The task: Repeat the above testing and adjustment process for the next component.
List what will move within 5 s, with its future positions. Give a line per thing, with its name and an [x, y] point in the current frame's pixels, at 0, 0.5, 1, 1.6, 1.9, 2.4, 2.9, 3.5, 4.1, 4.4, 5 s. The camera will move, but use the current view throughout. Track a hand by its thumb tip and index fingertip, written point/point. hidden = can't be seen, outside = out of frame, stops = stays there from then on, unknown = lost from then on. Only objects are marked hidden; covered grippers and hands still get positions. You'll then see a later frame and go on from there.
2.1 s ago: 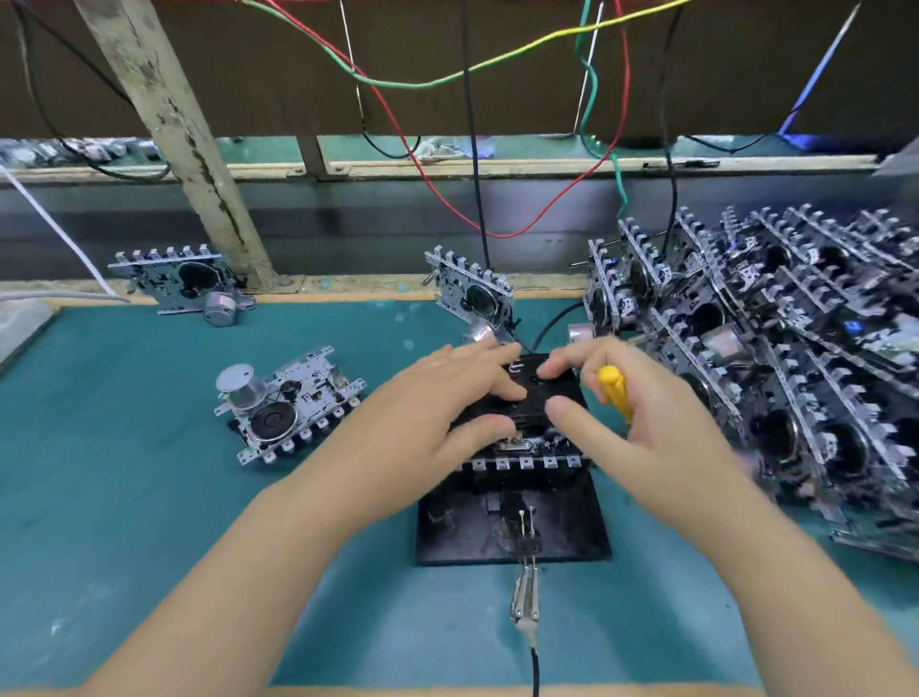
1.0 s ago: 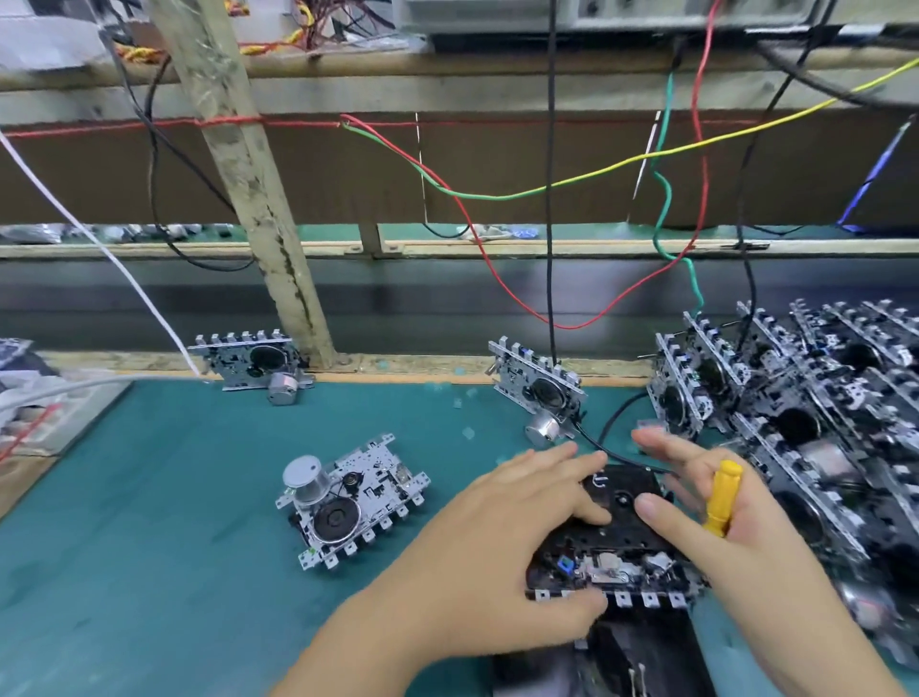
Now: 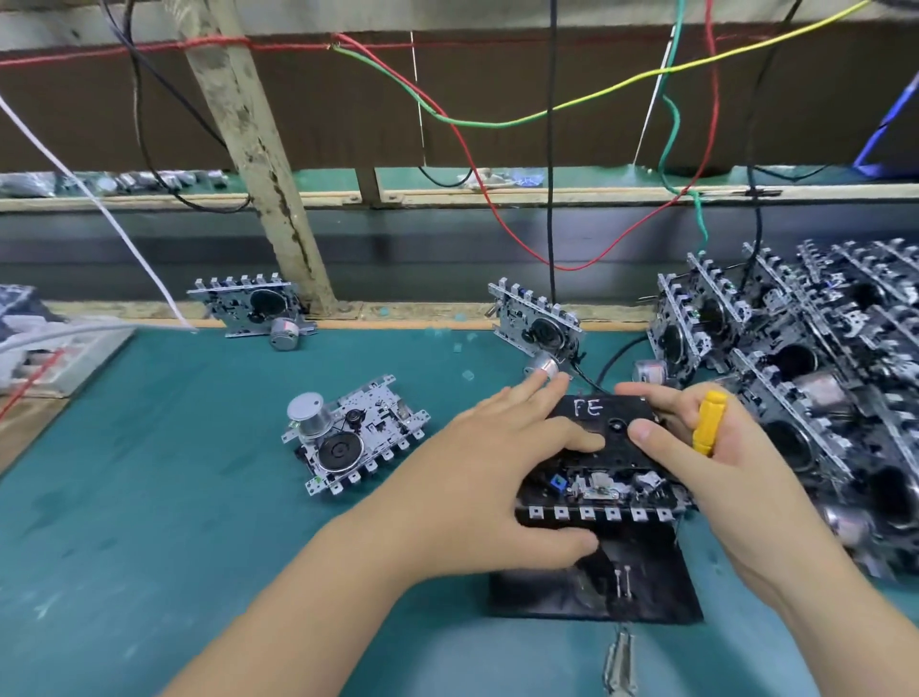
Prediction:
yellow-handled screwdriver: [708, 425] [709, 426] [708, 425] [734, 436] [734, 445] [687, 454] [699, 485] [717, 488] [723, 488] [717, 485] [713, 482]
black test cassette marked FE: [600, 434] [593, 426] [584, 424] [580, 442] [573, 443] [568, 435] [560, 426] [562, 418] stops
metal cassette deck mechanism: [603, 489] [605, 486] [602, 487] [603, 494] [596, 463] [599, 484] [595, 488] [605, 494] stops
alligator-clip test probe with cable: [620, 658] [620, 658] [623, 658] [611, 545] [608, 543] [602, 540] [597, 537] [609, 561] [611, 563] [618, 569] [617, 570]
left hand: [596, 536]/[613, 431] [563, 509]/[585, 399] [618, 595]/[594, 456] [620, 542]/[591, 440] [601, 471]/[548, 393] [533, 417]/[464, 367] [599, 512]/[578, 410] [627, 559]/[598, 468] [630, 564]/[593, 457] [631, 571]/[602, 465] [634, 571]/[596, 460]
right hand: [628, 424]/[652, 416] [632, 425]/[669, 425] [631, 425]/[674, 426] [630, 435]/[648, 401] [693, 456]/[675, 436] [627, 452]/[615, 419] [646, 542]/[639, 447] [648, 544]/[656, 438] [654, 515]/[671, 465] [661, 520]/[661, 444] [647, 527]/[659, 434]

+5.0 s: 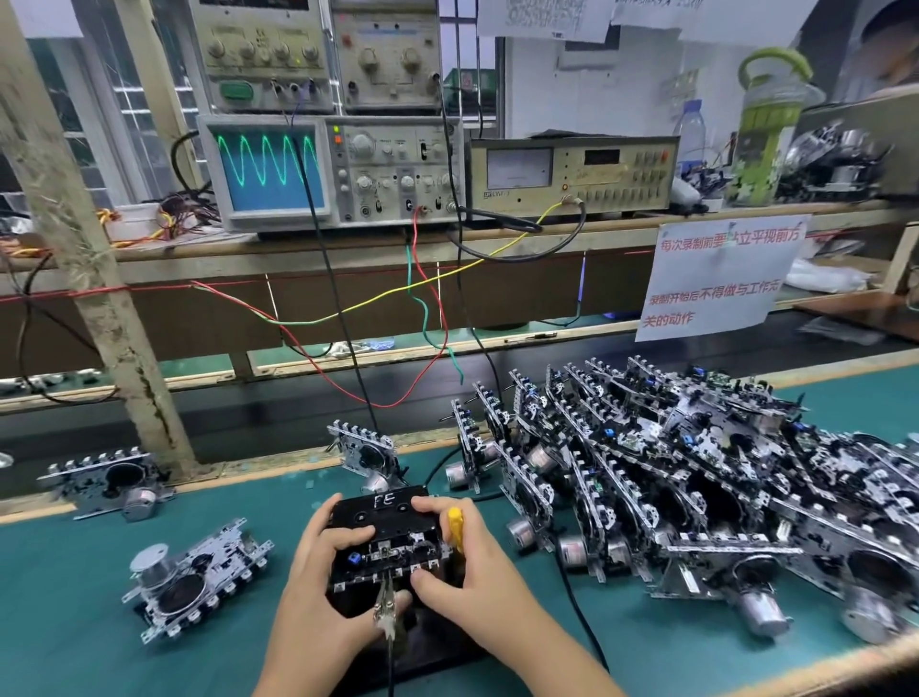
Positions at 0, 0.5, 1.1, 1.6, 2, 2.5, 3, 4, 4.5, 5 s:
yellow-handled screwdriver: [455, 527] [456, 527] [457, 545] [429, 542] [426, 487] [768, 408] [822, 278] [852, 368] [848, 379] [843, 335]
black test cassette marked FE: [385, 519] [384, 518] [397, 514] [268, 572] [256, 630] stops
metal cassette deck mechanism: [388, 558] [388, 556] [394, 553] [381, 545] [376, 512] [665, 408] [763, 309] [817, 395] [814, 395] [809, 396]
alligator-clip test probe with cable: [386, 606] [386, 605] [396, 683] stops
left hand: [411, 612]/[381, 534] [409, 614]/[381, 534] [402, 538]/[381, 503] [298, 576]/[258, 565] [340, 540]/[339, 529] [705, 429]/[659, 376] [730, 241]/[746, 277] [781, 282]/[781, 347] [767, 297]/[770, 359] [759, 294]/[766, 350]
right hand: [416, 573]/[418, 502] [416, 572]/[419, 499] [415, 594]/[435, 500] [414, 583]/[392, 530] [401, 527]/[408, 504] [671, 432]/[727, 418] [755, 315]/[793, 297] [845, 397]/[854, 388] [856, 407]/[860, 401] [826, 356]/[835, 349]

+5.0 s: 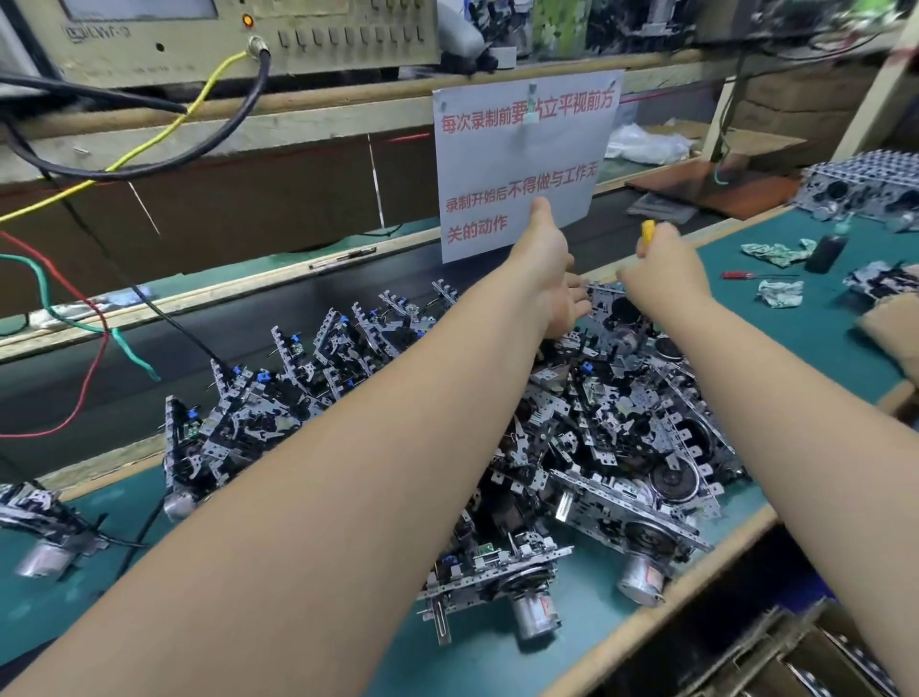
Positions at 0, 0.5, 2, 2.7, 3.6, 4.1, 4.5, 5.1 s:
yellow-handled screwdriver: [648, 236] [340, 382] outside outside [30, 596] [61, 588] outside outside
metal cassette deck mechanism: outside outside [26, 524] [180, 545] [208, 561] [216, 573] [204, 584] [204, 578]
left hand: [548, 195]/[568, 266] [244, 351]/[311, 383] outside outside outside outside outside outside
right hand: [631, 264]/[640, 253] [235, 401]/[257, 365] outside outside outside/[38, 633] outside/[69, 618] outside outside

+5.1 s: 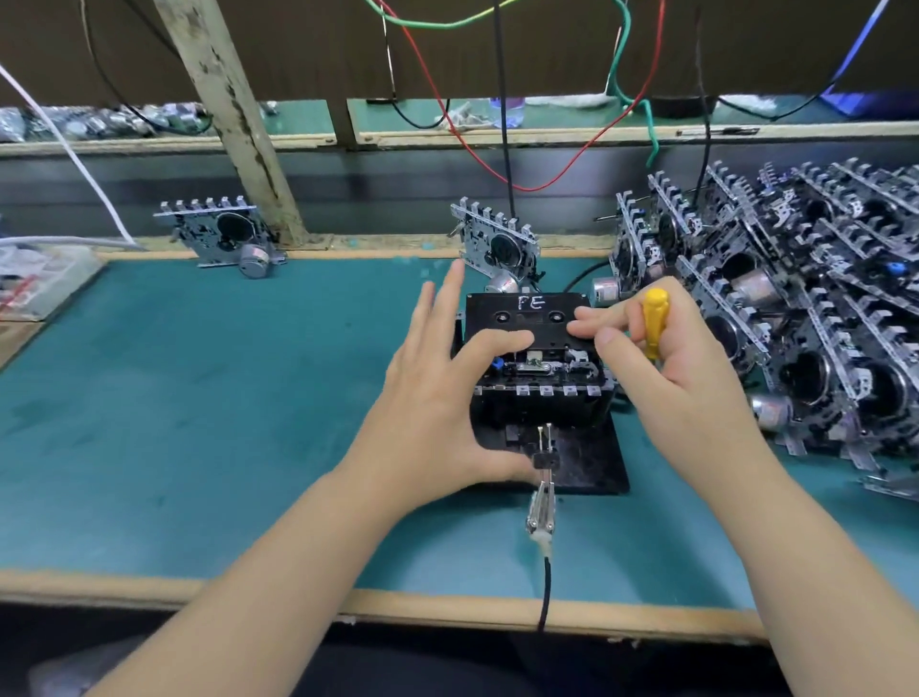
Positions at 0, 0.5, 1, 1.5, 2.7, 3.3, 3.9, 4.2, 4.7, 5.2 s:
yellow-handled screwdriver: [653, 325] [661, 331] [671, 345] [634, 356] [619, 365] [622, 369] [805, 352] [837, 370] [882, 340] [832, 335]
black test cassette marked FE: [528, 325] [527, 302] [532, 298] [558, 308] [579, 335] [579, 337] [584, 334] [607, 328] [624, 279] [566, 313]
metal cassette deck mechanism: [538, 369] [540, 371] [541, 369] [537, 369] [541, 374] [541, 376] [547, 376] [564, 374] [582, 271] [483, 354]
alligator-clip test probe with cable: [541, 506] [543, 440] [541, 424] [537, 425] [536, 424] [531, 425] [538, 429] [545, 508] stops
left hand: [551, 471]/[536, 341] [550, 433]/[536, 352] [558, 420]/[535, 335] [559, 434]/[538, 342] [559, 436]/[550, 350] [553, 433]/[545, 354] [579, 451]/[544, 349] [531, 380]/[540, 330] [660, 303]/[610, 186] [441, 274]/[535, 275]
right hand: [606, 327]/[627, 338] [604, 345]/[631, 355] [629, 335]/[612, 348] [587, 355]/[580, 329] [593, 394]/[586, 338] [589, 396]/[589, 333] [766, 333]/[743, 368] [782, 350]/[790, 349] [826, 319]/[837, 309] [780, 313]/[768, 298]

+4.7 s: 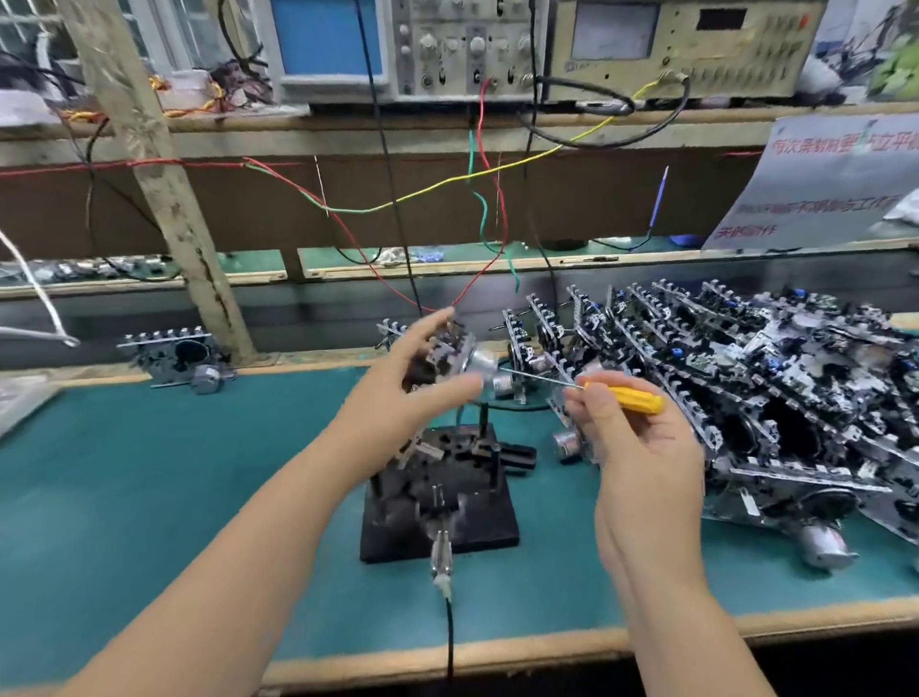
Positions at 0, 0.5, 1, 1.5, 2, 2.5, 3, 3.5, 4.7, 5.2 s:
yellow-handled screwdriver: [620, 395] [570, 392] [561, 393] [571, 384] [610, 385] [616, 409] [548, 408] [506, 432] stops
black test cassette marked FE: [419, 368] [386, 382] [347, 398] [341, 392] [336, 386] [460, 407] [462, 412] [428, 412] stops
metal cassette deck mechanism: [442, 366] [376, 428] [381, 427] [382, 438] [373, 417] [457, 443] [461, 444] [432, 444] stops
alligator-clip test probe with cable: [441, 555] [441, 555] [441, 555] [441, 555] [441, 555] [441, 555] [441, 555] [440, 552] [434, 488] [433, 487]
left hand: [483, 383]/[460, 312] [341, 374]/[411, 371] [393, 411]/[377, 340] [370, 409]/[401, 365] [377, 398]/[363, 331] [486, 467]/[474, 368] [478, 473]/[478, 373] [425, 511]/[415, 420] [453, 490]/[424, 428] [458, 490]/[421, 421]
right hand: [592, 385]/[593, 379] [539, 382]/[539, 374] [532, 387]/[527, 381] [530, 380]/[536, 375] [577, 366]/[579, 369] [596, 399]/[589, 431] [516, 412]/[502, 408] [472, 457]/[466, 426] [471, 469]/[471, 410] [473, 466]/[473, 413]

